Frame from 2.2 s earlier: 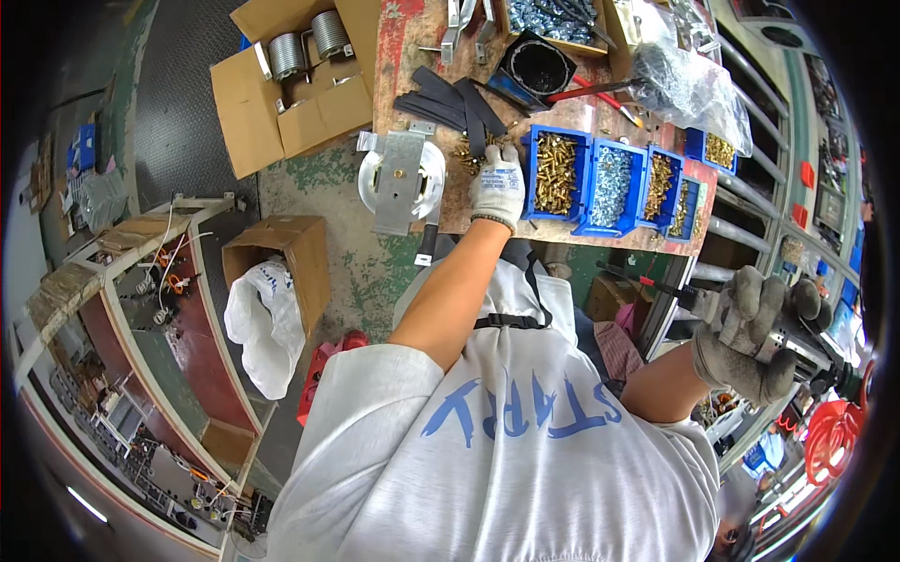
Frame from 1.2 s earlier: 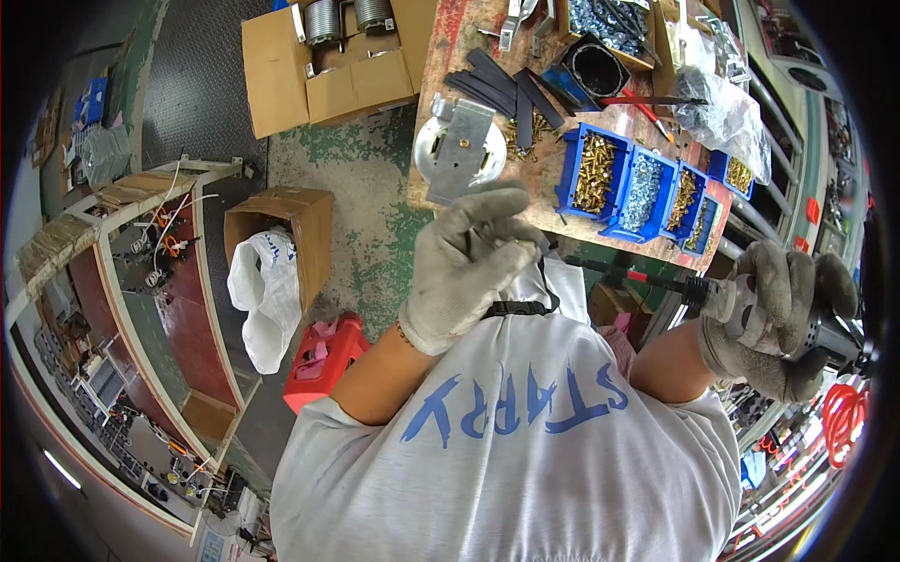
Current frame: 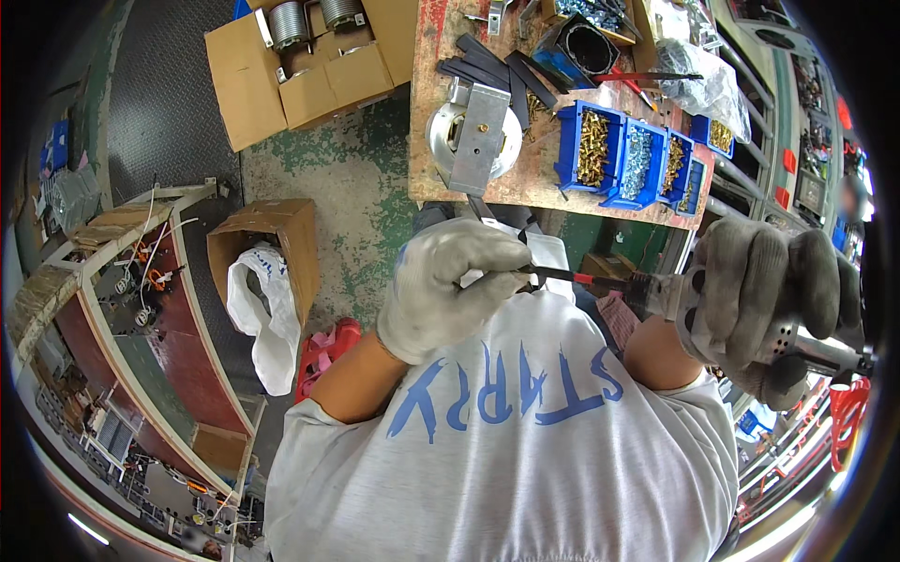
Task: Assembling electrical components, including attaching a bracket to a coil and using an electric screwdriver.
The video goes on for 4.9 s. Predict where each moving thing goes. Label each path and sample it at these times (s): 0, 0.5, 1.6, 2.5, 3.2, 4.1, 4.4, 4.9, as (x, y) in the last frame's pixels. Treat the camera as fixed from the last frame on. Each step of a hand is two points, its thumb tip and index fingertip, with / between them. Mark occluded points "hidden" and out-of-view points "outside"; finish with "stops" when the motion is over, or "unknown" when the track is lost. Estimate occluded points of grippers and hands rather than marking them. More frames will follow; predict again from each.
pneumatic screwdriver: (738, 318) (651, 211) (527, 185) (794, 258) (726, 215) (668, 111) (675, 121) (671, 118)
brass screw: (526, 268) (465, 152) (393, 167) hidden hidden hidden hidden hidden
left hand: (519, 288)/(518, 265) (500, 203)/(444, 153) (497, 188)/(454, 157) (495, 182)/(456, 129) (465, 163)/(414, 142) (472, 177)/(411, 143) (473, 186)/(410, 148) (500, 150)/(405, 105)
right hand: (782, 406)/(851, 331) (722, 296)/(750, 149) (574, 241)/(602, 78) (818, 263)/(810, 211) (730, 205)/(730, 208) (663, 126)/(669, 115) (691, 120)/(686, 112) (655, 144)/(653, 128)

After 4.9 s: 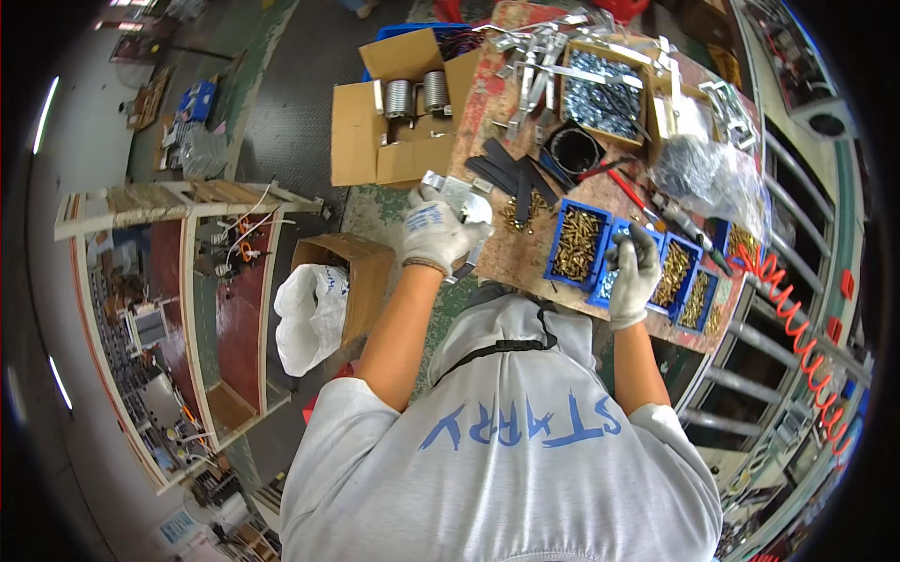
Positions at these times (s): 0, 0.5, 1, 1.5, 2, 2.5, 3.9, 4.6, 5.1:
silver coil with bracket: (461, 211) (440, 201) (409, 201) (302, 203) (295, 215) (319, 192) (333, 172) (425, 147) (426, 132)
silver coil: hidden hidden (414, 134) (414, 134) (414, 134) (414, 134) (389, 123) (389, 146) (392, 144)
open cardboard box of coils: (404, 110) (404, 110) (404, 110) (404, 110) (394, 122) (417, 135) (412, 123) stops
left hand: (478, 229)/(418, 185) (464, 216)/(422, 184) (402, 208)/(398, 187) (274, 221)/(288, 209) (258, 223)/(281, 219) (283, 202)/(303, 193) (312, 189)/(313, 176) (419, 143)/(416, 144) (426, 128)/(424, 121)
right hand: (629, 240)/(632, 225) (556, 238)/(552, 224) (500, 179)/(502, 162) (419, 143)/(423, 131) (415, 179)/(425, 170) (422, 228)/(433, 221) (406, 130)/(417, 132) (390, 179)/(394, 177) (394, 179)/(395, 175)

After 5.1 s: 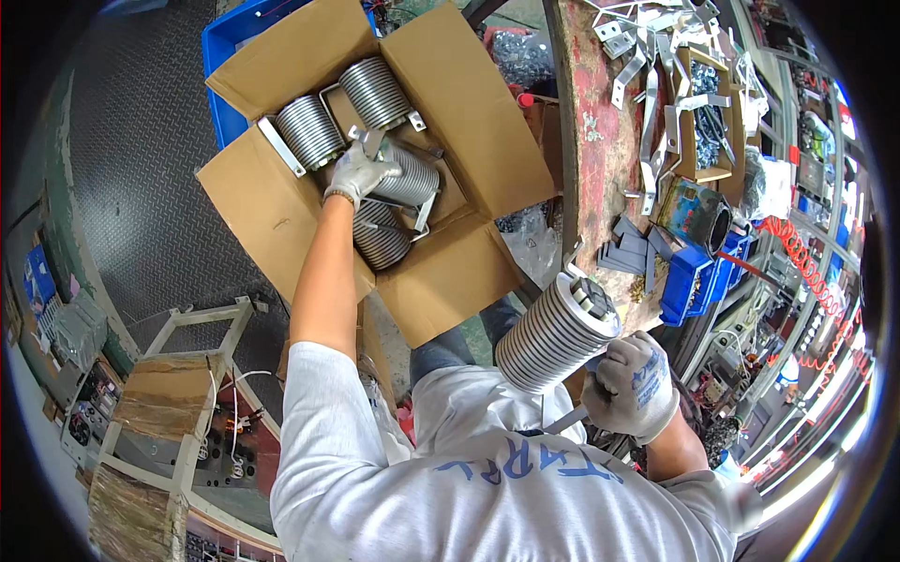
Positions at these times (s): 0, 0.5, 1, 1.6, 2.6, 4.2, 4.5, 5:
silver coil: (555, 333) (557, 344) (598, 395) (648, 439) (627, 388) (663, 369) stops
left hand: (399, 166)/(373, 149) (412, 174)/(365, 167) (459, 282)/(452, 256) (621, 443)/(638, 387) (629, 408)/(637, 361) (671, 446)/(665, 447) (664, 461)/(662, 431) (664, 453)/(662, 431)
right hand: (596, 384)/(607, 386) (593, 389)/(609, 395) (618, 427)/(630, 435) (654, 473)/(665, 478) (630, 402)/(669, 378) (675, 453)/(678, 435) (674, 451)/(671, 432) (676, 454)/(671, 432)

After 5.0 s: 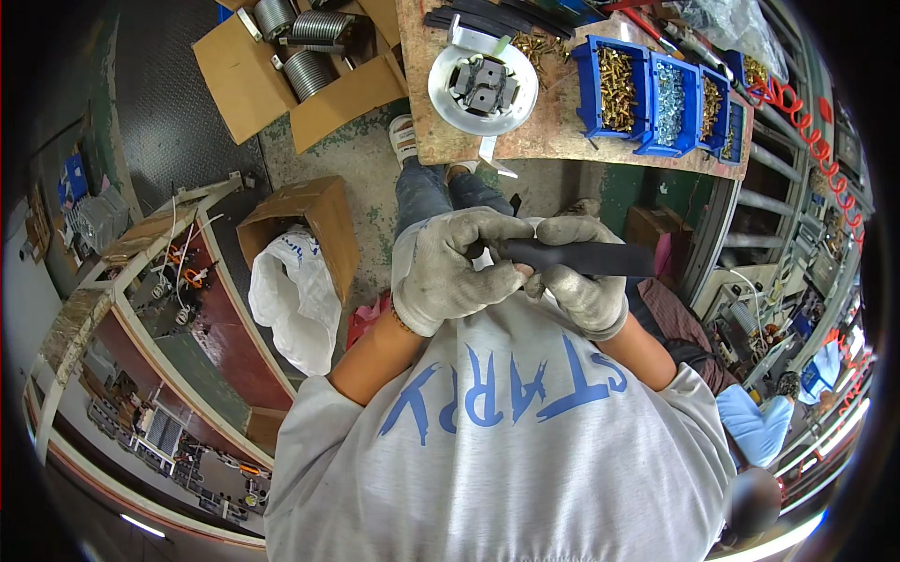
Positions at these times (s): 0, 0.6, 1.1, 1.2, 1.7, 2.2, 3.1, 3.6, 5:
silver coil: (482, 86) (482, 86) (482, 86) (482, 86) (482, 86) (482, 86) (470, 91) (464, 94) (460, 96)
black insulating sleeve: (577, 257) (585, 198) (580, 192) (578, 191) (540, 204) (532, 220) (516, 206) (495, 203) (463, 183)
left hand: (528, 270)/(528, 229) (503, 205)/(488, 160) (499, 202)/(498, 160) (496, 201)/(497, 162) (487, 197)/(499, 165) (490, 197)/(495, 154) (485, 193)/(485, 166) (485, 190)/(482, 162) (453, 25)/(457, 32)
right hand: (556, 281)/(544, 232) (555, 183)/(545, 179) (551, 181)/(536, 177) (547, 181)/(533, 178) (513, 183)/(506, 178) (503, 196)/(499, 166) (473, 225)/(481, 208) (452, 202)/(481, 199) (437, 178)/(455, 174)

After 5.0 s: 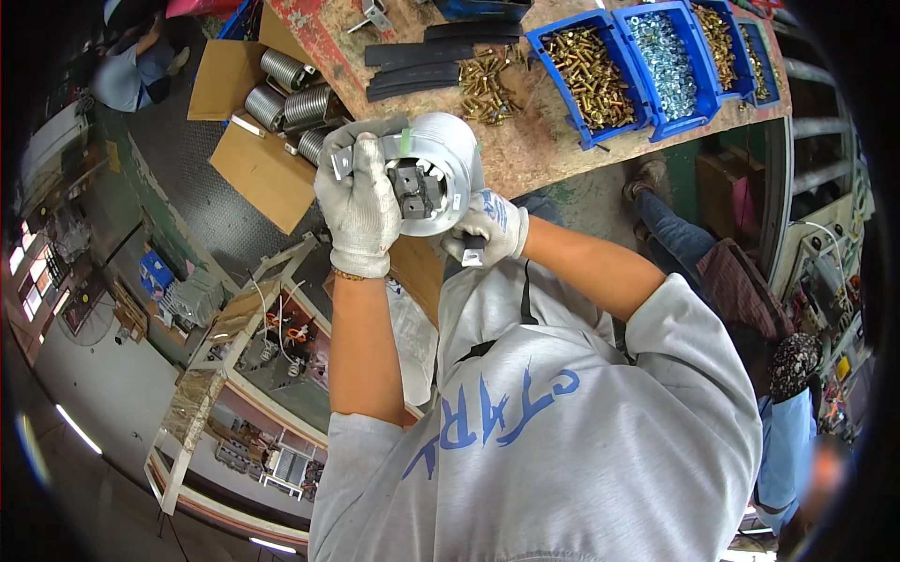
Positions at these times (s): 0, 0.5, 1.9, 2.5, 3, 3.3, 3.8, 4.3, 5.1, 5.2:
U-shaped metal bracket: hidden hidden hidden hidden hidden hidden (376, 381) (272, 408) (322, 360) (335, 317)
white printed plastic sack: (412, 337) (412, 337) (409, 318) (428, 316) (432, 311) (431, 326) (376, 320) stops
left hand: (365, 131)/(379, 127) (345, 152)/(358, 144) (399, 318)/(400, 318) (394, 309)/(395, 311) (402, 311)/(402, 313) (412, 317)/(412, 317) (384, 384)/(385, 383) (269, 410)/(280, 387) (273, 315)/(272, 279) (294, 266)/(288, 236)
right hand: (447, 246)/(463, 237) (454, 236)/(470, 236) (498, 222)/(506, 219) (428, 260)/(437, 256) (447, 263)/(453, 260) (444, 272)/(452, 267) (381, 289)/(386, 283) (360, 433)/(326, 398) (429, 376)/(405, 370) (430, 343)/(408, 329)

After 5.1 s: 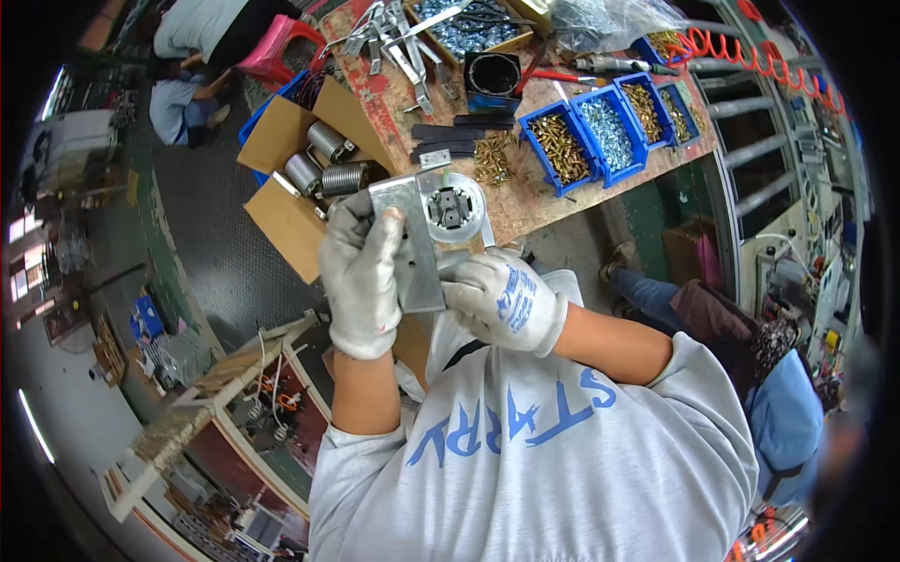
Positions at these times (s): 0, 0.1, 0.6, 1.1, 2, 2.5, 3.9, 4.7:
pneumatic screwdriver: (613, 65) (613, 65) (613, 65) (613, 65) (613, 65) (613, 65) (606, 71) (640, 58)
U-shaped metal bracket: (409, 246) (414, 236) (436, 209) (445, 202) stops
left hand: (384, 212)/(383, 200) (395, 201)/(391, 188) (440, 246)/(401, 152) (449, 269)/(410, 158) (418, 290)/(357, 216) (408, 303)/(367, 208) (540, 199)/(552, 213) (577, 189)/(580, 203)
right hand: (462, 317)/(448, 301) (461, 300)/(447, 284) (470, 267)/(464, 246) (467, 262)/(472, 225) (489, 192)/(495, 192) (487, 186)/(493, 184) (645, 68)/(641, 64) (666, 70)/(666, 60)

